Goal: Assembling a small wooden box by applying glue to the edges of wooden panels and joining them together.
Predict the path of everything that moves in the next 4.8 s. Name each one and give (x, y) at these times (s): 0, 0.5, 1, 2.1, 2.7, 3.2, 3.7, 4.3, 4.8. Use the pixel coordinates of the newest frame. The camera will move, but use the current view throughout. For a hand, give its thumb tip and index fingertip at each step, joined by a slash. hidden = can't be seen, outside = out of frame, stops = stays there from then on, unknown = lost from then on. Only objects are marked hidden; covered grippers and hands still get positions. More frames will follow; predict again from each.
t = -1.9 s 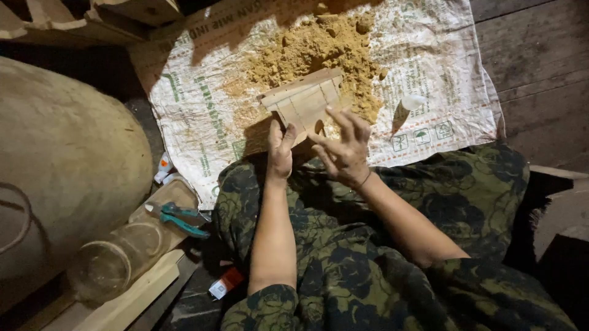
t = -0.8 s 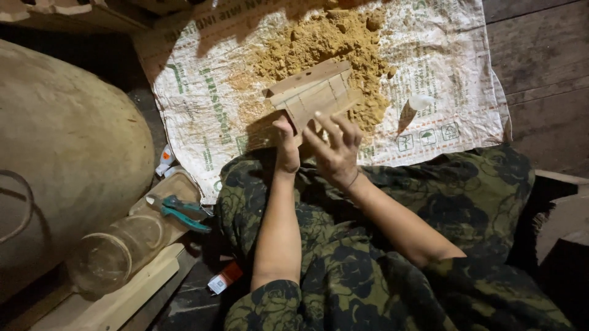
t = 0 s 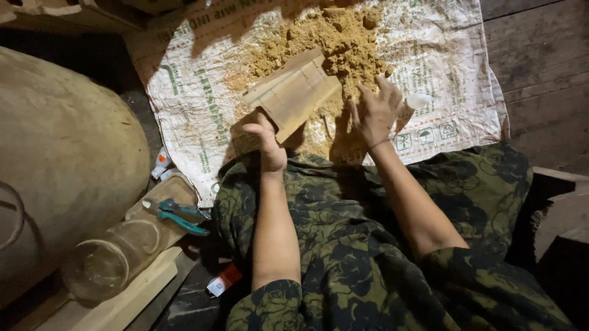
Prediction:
small wooden box: (294, 94) (306, 97) (310, 97) (316, 105) (318, 103) (312, 109) (318, 113) (313, 113) (306, 111)
left hand: (252, 136)/(268, 110) (266, 122)/(273, 103) (263, 126)/(272, 105) (274, 133)/(279, 117) (279, 121)/(291, 98) (265, 127)/(279, 107) (284, 131)/(283, 116) (259, 136)/(276, 113) (255, 132)/(270, 112)
right hand: (354, 96)/(360, 84) (351, 96)/(357, 104) (316, 128)/(319, 116) (316, 144)/(315, 123) (298, 152)/(294, 131) (339, 131)/(346, 117) (329, 131)/(356, 93) (342, 110)/(350, 97) (367, 110)/(363, 104)

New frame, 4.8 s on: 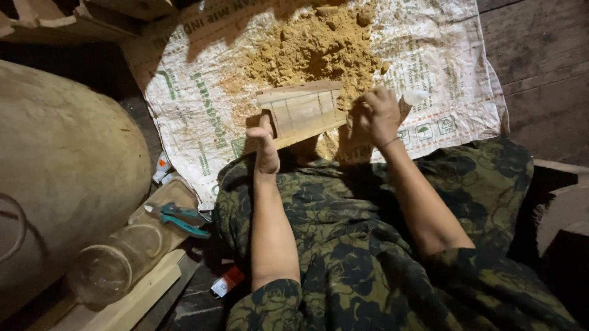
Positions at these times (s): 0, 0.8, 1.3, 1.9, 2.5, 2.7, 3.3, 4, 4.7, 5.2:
left hand: (251, 136)/(266, 115) (254, 132)/(270, 113) (276, 130)/(270, 110) (252, 134)/(267, 111) (254, 131)/(268, 111) (263, 129)/(272, 112) (283, 129)/(266, 110) (252, 139)/(268, 112) stops
right hand: (362, 109)/(358, 104) (339, 124)/(347, 114) (338, 122)/(345, 106) (337, 123)/(346, 102) (352, 112)/(356, 112) (335, 131)/(343, 123) (342, 117)/(344, 110) (329, 129)/(342, 107) (325, 128)/(322, 113) (356, 106)/(360, 112)

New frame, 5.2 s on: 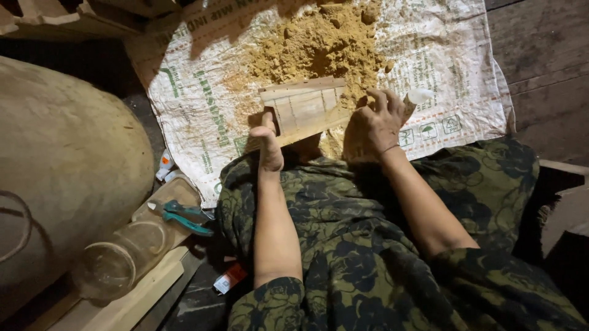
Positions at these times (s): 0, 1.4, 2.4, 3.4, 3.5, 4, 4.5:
small white glue bottle: (417, 97) (417, 97) (417, 97) (363, 110) (376, 104) (329, 142) (306, 154)
left hand: (253, 135)/(266, 110) (254, 138)/(269, 114) (262, 130)/(270, 108) (264, 128)/(275, 111) (267, 129)/(276, 110) (262, 130)/(275, 106) (272, 127)/(277, 110)
right hand: (360, 105)/(363, 111) (321, 144)/(318, 125) (384, 126)/(399, 120) (345, 114)/(361, 108) (348, 111)/(374, 104) (330, 150)/(332, 135) (315, 156)/(310, 148)

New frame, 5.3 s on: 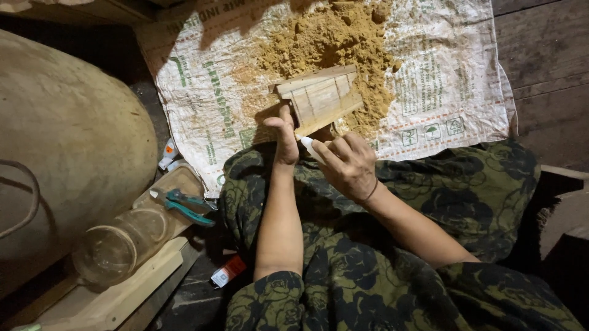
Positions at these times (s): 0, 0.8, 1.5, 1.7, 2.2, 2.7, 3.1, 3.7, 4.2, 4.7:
small white glue bottle: (312, 147) (312, 147) (317, 144) (319, 144) (318, 145) (323, 141) (330, 138) (337, 135) (344, 131) (353, 127)
left hand: (271, 115)/(294, 91) (272, 120)/(292, 96) (274, 121)/(291, 102) (272, 119)/(286, 101) (267, 129)/(286, 102) (271, 123)/(288, 102) (269, 126)/(287, 103) (267, 126)/(287, 103) (268, 125)/(285, 103) (275, 119)/(283, 104)
right hand: (321, 147)/(314, 144) (318, 148)/(313, 144) (319, 146)/(318, 143) (324, 145)/(322, 144) (324, 144)/(319, 143) (327, 145)/(326, 140) (335, 143)/(331, 137) (344, 137)/(339, 135) (353, 137)/(346, 132) (362, 131)/(356, 127)

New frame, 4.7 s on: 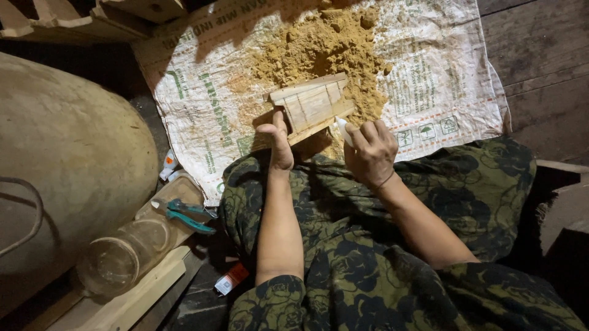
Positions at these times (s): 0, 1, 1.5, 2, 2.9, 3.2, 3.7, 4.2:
small wooden box: (310, 106) (309, 107) (300, 106) (262, 92) (294, 116) (311, 124) (315, 124) (315, 148)
small white glue bottle: (345, 131) (356, 123) (384, 113) (408, 105) (414, 106) stops
left hand: (271, 126)/(278, 111) (291, 125)/(282, 113) (280, 130)/(272, 116) (279, 121)/(270, 113) (275, 138)/(264, 126) (291, 155)/(284, 142) (306, 157)/(301, 149) (327, 197)/(315, 157)
right hand: (354, 134)/(348, 130) (365, 126)/(359, 121) (379, 118)/(391, 108) (399, 109)/(413, 105) (369, 98)/(365, 91) (357, 105)/(352, 128) (350, 141)/(351, 135) (348, 147)/(348, 140)

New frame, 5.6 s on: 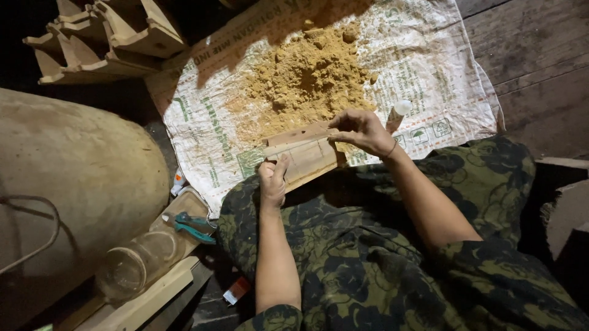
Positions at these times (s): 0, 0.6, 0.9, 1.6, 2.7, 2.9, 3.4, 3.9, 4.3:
left hand: (282, 157)/(274, 175) (274, 166)/(280, 170) (275, 165)/(283, 164) (279, 164)/(284, 158) (284, 156)/(285, 170) (282, 154)/(279, 174) (286, 154)/(284, 171) stops
right hand: (327, 139)/(326, 126) (331, 136)/(328, 127) (327, 142)/(327, 125) (325, 132)/(328, 126) (333, 119)/(332, 113) (325, 140)/(325, 121) (315, 145)/(315, 125) (318, 128)/(317, 114) (341, 112)/(342, 105)

